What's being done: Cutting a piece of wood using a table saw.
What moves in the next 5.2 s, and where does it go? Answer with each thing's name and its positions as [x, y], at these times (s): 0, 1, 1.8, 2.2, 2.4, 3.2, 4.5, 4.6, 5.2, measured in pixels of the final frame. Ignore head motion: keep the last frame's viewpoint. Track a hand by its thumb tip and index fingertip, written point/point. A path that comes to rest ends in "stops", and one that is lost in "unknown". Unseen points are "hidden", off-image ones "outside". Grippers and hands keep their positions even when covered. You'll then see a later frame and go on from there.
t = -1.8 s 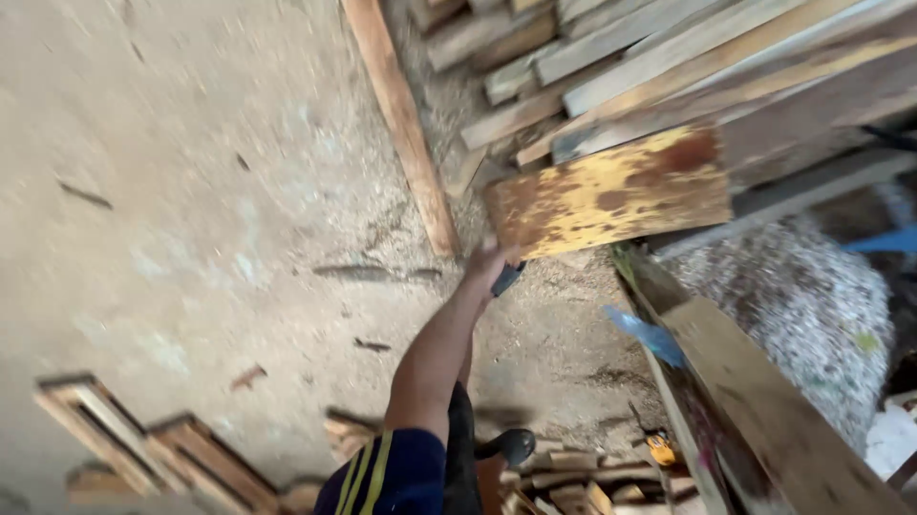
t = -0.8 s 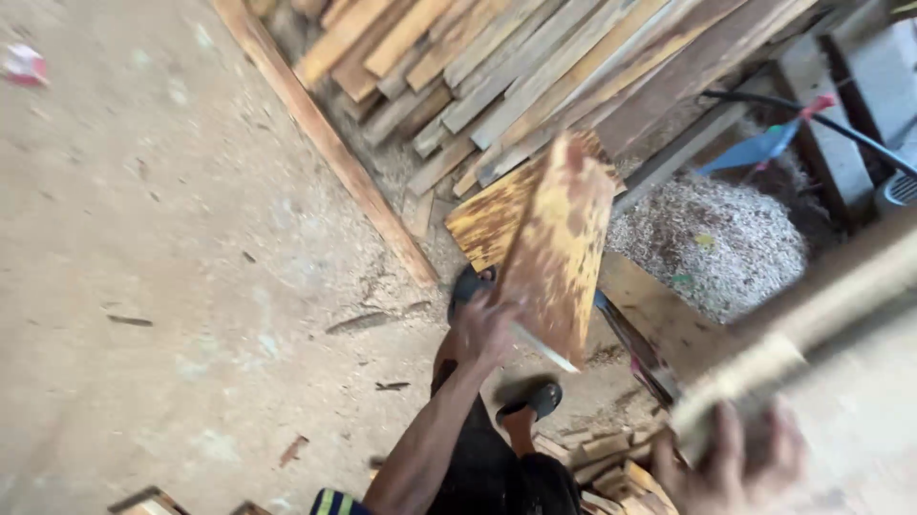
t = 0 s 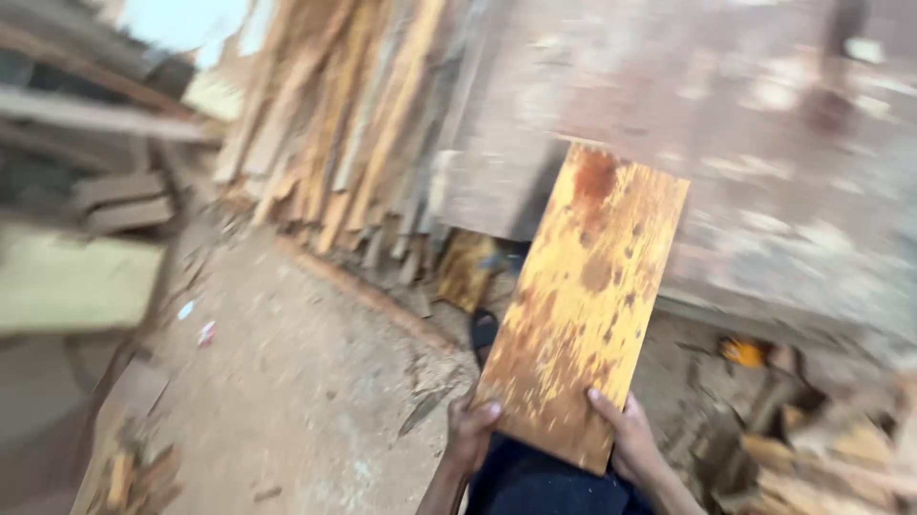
yellow wooden board with brown patches: [585, 303] [656, 214] [669, 177] [672, 171] [672, 171] [666, 163] [669, 134] [672, 126] [661, 184]
left hand: [491, 414]/[499, 387] [544, 303]/[562, 228] [552, 261]/[577, 188] [553, 251]/[581, 181] [555, 247]/[582, 176] [556, 245]/[579, 173] [558, 219]/[580, 146] [563, 210]/[585, 136] [555, 269]/[581, 200]
right hand: [590, 397]/[585, 379] [584, 341]/[607, 276] [579, 297]/[634, 249] [582, 286]/[637, 241] [582, 284]/[638, 237] [582, 278]/[636, 229] [593, 247]/[644, 194] [597, 239]/[649, 185] [586, 304]/[638, 259]

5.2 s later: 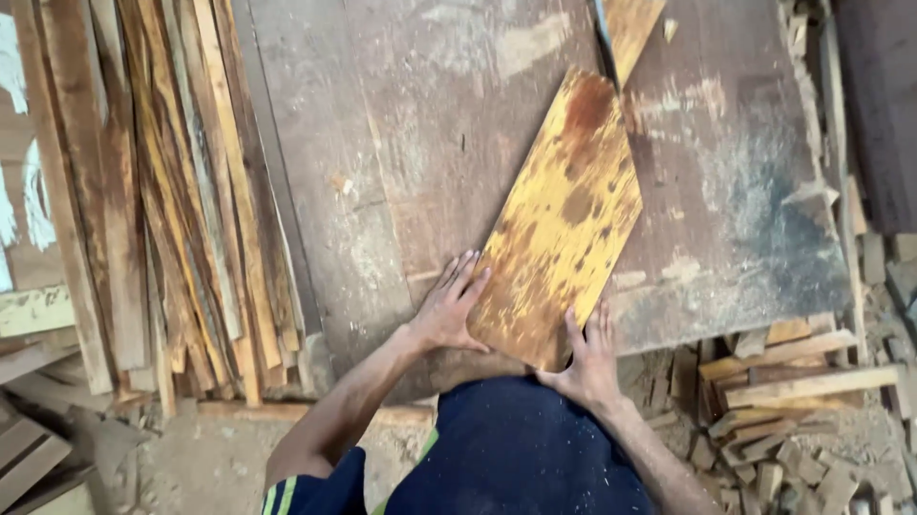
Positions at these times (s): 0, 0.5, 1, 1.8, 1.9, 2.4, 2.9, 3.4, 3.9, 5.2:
yellow wooden board with brown patches: [563, 217] [561, 207] [559, 225] [563, 194] [565, 204] [562, 189] [560, 173] [568, 208] [568, 234] [548, 133]
left hand: [490, 354]/[486, 268] [502, 353]/[489, 264] [508, 365]/[498, 279] [521, 343]/[497, 253] [526, 353]/[502, 265] [539, 337]/[507, 254] [538, 318]/[504, 236] [547, 354]/[509, 271] [542, 380]/[510, 296] [504, 280]/[481, 193]
right hand: [537, 373]/[571, 306] [550, 366]/[578, 291] [560, 367]/[582, 297] [568, 349]/[590, 269] [574, 357]/[595, 276] [588, 341]/[597, 260] [588, 324]/[595, 242] [593, 360]/[605, 273] [593, 388]/[601, 305] [552, 288]/[569, 212]

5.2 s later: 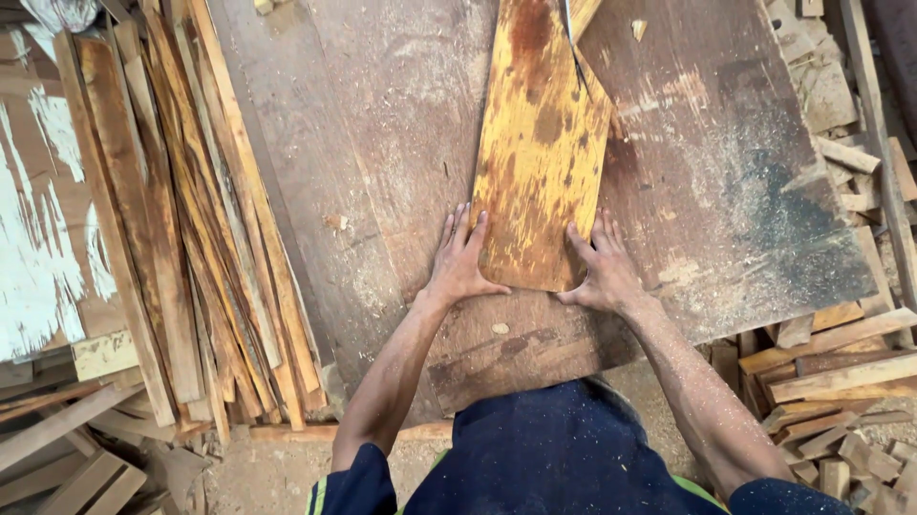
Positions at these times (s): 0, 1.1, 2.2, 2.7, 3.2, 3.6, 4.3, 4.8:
yellow wooden board with brown patches: [540, 147] [554, 191] [568, 196] [570, 196] [559, 168] [567, 186] [568, 173] [571, 178]
left hand: [510, 295]/[480, 212] [528, 338]/[500, 256] [558, 342]/[521, 261] [543, 340]/[519, 261] [542, 308]/[510, 230] [559, 327]/[523, 250] [563, 319]/[525, 241] [569, 321]/[532, 246]
right hand: [559, 300]/[569, 224] [581, 342]/[603, 280] [611, 336]/[624, 276] [599, 340]/[618, 283] [596, 304]/[607, 244] [613, 320]/[622, 263] [617, 311]/[628, 251] [626, 312]/[632, 252]

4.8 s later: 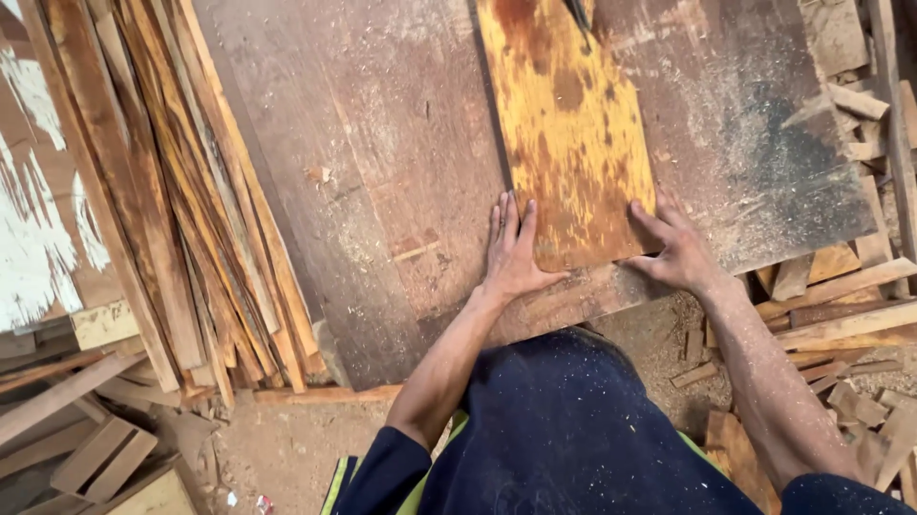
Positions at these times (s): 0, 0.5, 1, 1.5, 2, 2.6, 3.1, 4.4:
yellow wooden board with brown patches: [569, 126] [565, 115] [565, 108] [577, 132] [681, 259] [687, 191] [662, 153] [601, 47]
left hand: [566, 277]/[528, 199] [563, 269]/[521, 189] [561, 264]/[522, 182] [580, 288]/[534, 210] [607, 305]/[596, 205] [656, 302]/[562, 269] [707, 292]/[625, 280] [520, 314]/[509, 309]
right hand: [625, 267]/[632, 204] [621, 257]/[628, 193] [618, 254]/[627, 189] [628, 280]/[638, 210] [910, 284]/outside [640, 346]/[638, 348] [713, 256]/[713, 275] [645, 104]/[663, 94]

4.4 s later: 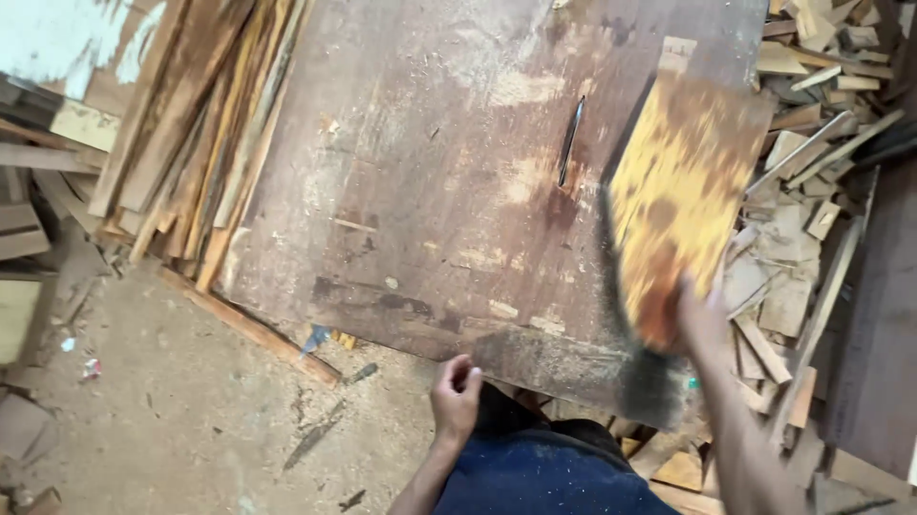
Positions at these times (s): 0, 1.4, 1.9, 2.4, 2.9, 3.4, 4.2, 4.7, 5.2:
yellow wooden board with brown patches: [681, 200] [614, 306] [620, 305] [616, 303] [612, 324] [618, 324] [620, 293] [621, 269] [624, 262]
left hand: [475, 367]/[467, 355] [566, 376]/[542, 313] [570, 370]/[548, 306] [570, 365]/[545, 301] [571, 390]/[542, 324] [573, 395]/[547, 329] [577, 363]/[549, 300] [581, 334]/[553, 274] [584, 319]/[558, 261]
right hand: [684, 270]/[699, 269] [558, 450]/[596, 405] [557, 440]/[596, 397] [557, 438]/[597, 393] [563, 462]/[597, 416] [566, 466]/[598, 422] [569, 436]/[603, 389] [572, 407]/[604, 361] [574, 394]/[609, 350]

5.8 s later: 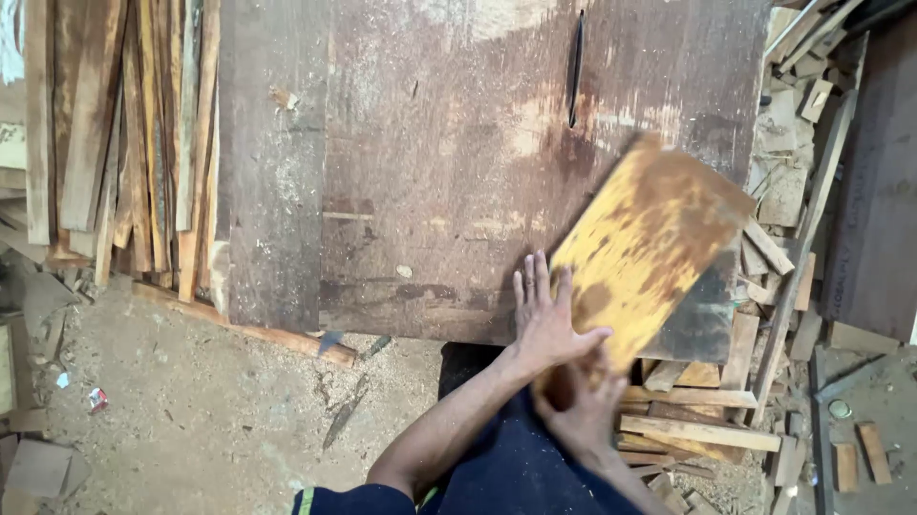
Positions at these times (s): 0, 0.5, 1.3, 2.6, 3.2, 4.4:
yellow wooden board with brown patches: [638, 265] [581, 251] [509, 135] [521, 86] [520, 76] [476, 172]
left hand: [607, 339]/[562, 261] [498, 318]/[518, 228] [524, 290]/[486, 188] [545, 245]/[502, 144] [550, 234]/[505, 134] [521, 289]/[456, 241]
right hand: [535, 400]/[572, 354] [596, 358]/[617, 316] [605, 249]/[618, 208] [621, 191]/[630, 151] [622, 178]/[631, 138] [787, 237]/[768, 241]

